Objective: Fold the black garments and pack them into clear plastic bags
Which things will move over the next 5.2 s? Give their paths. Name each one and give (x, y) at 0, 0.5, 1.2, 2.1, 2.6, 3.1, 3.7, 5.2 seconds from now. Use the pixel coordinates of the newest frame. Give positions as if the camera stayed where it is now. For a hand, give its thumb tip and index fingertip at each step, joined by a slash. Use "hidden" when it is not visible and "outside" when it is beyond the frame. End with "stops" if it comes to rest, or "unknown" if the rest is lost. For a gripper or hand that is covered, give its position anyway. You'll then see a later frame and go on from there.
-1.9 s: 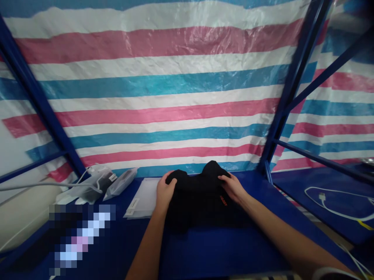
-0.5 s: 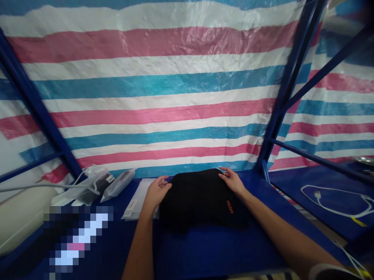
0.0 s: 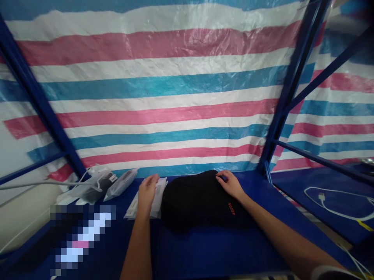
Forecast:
black garment with orange logo: (200, 200) (198, 213) stops
black garment with orange logo: (122, 184) (122, 184) (122, 184) (122, 184) (137, 175) (193, 182) (188, 182) (204, 189)
clear plastic bag: (122, 184) (122, 184) (122, 184) (122, 184) (137, 174) (193, 182) (188, 182) (203, 187)
left hand: (157, 174)/(157, 175) (184, 224)/(190, 208) (186, 211)/(192, 201) (158, 193)/(159, 186) (133, 171)/(134, 170) (187, 187)/(190, 188) (201, 197)/(204, 194) (195, 190)/(198, 194)
right hand: (217, 177)/(216, 176) (198, 218)/(198, 209) (190, 207)/(191, 211) (192, 234)/(190, 224) (189, 216)/(189, 211) (214, 191)/(209, 185) (207, 198)/(202, 198) (206, 196)/(202, 191)

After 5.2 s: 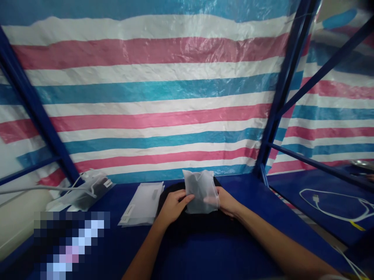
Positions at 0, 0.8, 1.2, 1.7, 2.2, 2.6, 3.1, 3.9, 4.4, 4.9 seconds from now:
black garment with orange logo: (201, 194) (206, 192) (204, 186) (204, 184) (199, 197) (196, 195) (201, 195) stops
clear plastic bag: (200, 191) (175, 178) (183, 179) (184, 180) (182, 180) (185, 183) (189, 188) stops
left hand: (193, 195)/(195, 199) (165, 179)/(168, 180) (184, 189)/(183, 179) (186, 193)/(181, 179) (176, 185)/(164, 169) (173, 188)/(176, 181) (179, 191)/(184, 187) (186, 192)/(188, 191) (184, 191)/(187, 191) (187, 195)/(191, 196)
right hand: (203, 201)/(200, 196) (214, 189)/(208, 189) (211, 188)/(206, 187) (210, 186)/(205, 183) (208, 200)/(201, 190) (211, 199)/(202, 190) (208, 201)/(198, 190) (208, 203)/(197, 192) (205, 209)/(194, 196) (206, 210)/(193, 199)

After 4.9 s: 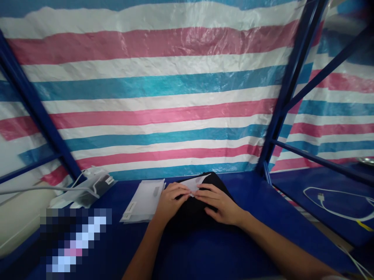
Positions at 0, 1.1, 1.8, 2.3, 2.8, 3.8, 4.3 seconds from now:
black garment with orange logo: (207, 187) (205, 184) (199, 183) (199, 184) (198, 199) (202, 204) (201, 203)
clear plastic bag: (193, 184) (135, 176) (143, 201) stops
left hand: (188, 193)/(192, 194) (140, 186)/(139, 182) (197, 191)/(188, 172) (182, 183)/(178, 170) (178, 180)/(177, 178) (190, 211)/(191, 204) (189, 222)/(192, 206)
right hand: (207, 208)/(194, 197) (210, 190)/(208, 182) (205, 190)/(206, 187) (221, 171)/(211, 174) (221, 177)/(222, 176) (231, 180)/(247, 195) (220, 196)/(227, 195)

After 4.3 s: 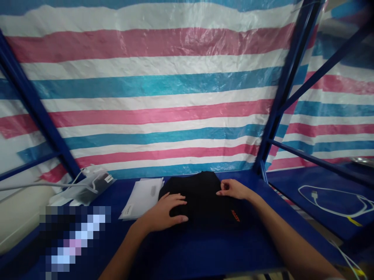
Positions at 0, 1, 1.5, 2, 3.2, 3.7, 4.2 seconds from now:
black garment with orange logo: (96, 186) (96, 186) (102, 186) (113, 180) (192, 181) (186, 182) (192, 182)
clear plastic bag with label: (95, 185) (95, 185) (102, 185) (114, 179) (192, 181) (185, 181) (192, 180)
left hand: (187, 218)/(189, 204) (87, 186)/(83, 188) (102, 185)/(97, 189) (110, 174)/(107, 177) (182, 186)/(184, 185) (197, 196)/(201, 195) (177, 182)/(180, 181)
right hand: (218, 194)/(225, 193) (214, 189)/(223, 192) (214, 188)/(223, 192) (214, 188)/(224, 192) (209, 185)/(206, 184) (203, 196)/(203, 196) (212, 181)/(216, 181)

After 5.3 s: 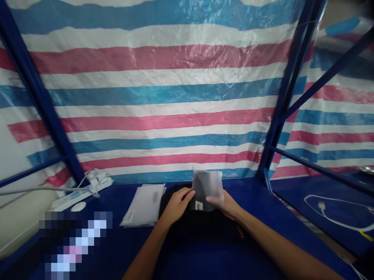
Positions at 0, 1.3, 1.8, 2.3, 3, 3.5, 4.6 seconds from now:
clear plastic bag with label: (207, 190) (190, 199) (185, 190) (192, 182) (195, 186) stops
left hand: (194, 192)/(199, 195) (180, 182)/(183, 178) (172, 179)/(172, 171) (177, 188)/(184, 183) (192, 198)/(198, 196) stops
right hand: (206, 200)/(202, 190) (214, 200)/(210, 198) (209, 202)/(204, 191) (214, 203)/(204, 190) (212, 212)/(197, 200) (213, 207)/(198, 198) (214, 204)/(200, 196)

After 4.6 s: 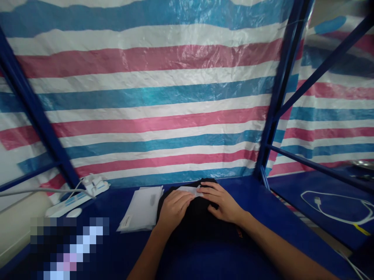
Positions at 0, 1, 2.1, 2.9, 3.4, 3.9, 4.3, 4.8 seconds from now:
black garment with orange logo: (202, 199) (205, 198) (201, 186) (195, 193) (194, 200) (197, 204) (194, 207) (194, 207)
clear plastic bag with label: (189, 191) (193, 190) (135, 211) stops
left hand: (190, 199)/(197, 198) (187, 198)/(195, 196) (179, 191)/(178, 179) (183, 185)/(181, 180) (174, 186)/(173, 182) (170, 186)/(174, 191) (166, 180)/(172, 188) (201, 225)/(201, 209)
right hand: (212, 205)/(197, 198) (216, 195)/(204, 185) (213, 181)/(207, 181) (220, 177)/(211, 183) (217, 186)/(215, 179) (230, 172)/(230, 182) (224, 179)/(233, 197) (220, 216)/(205, 208)

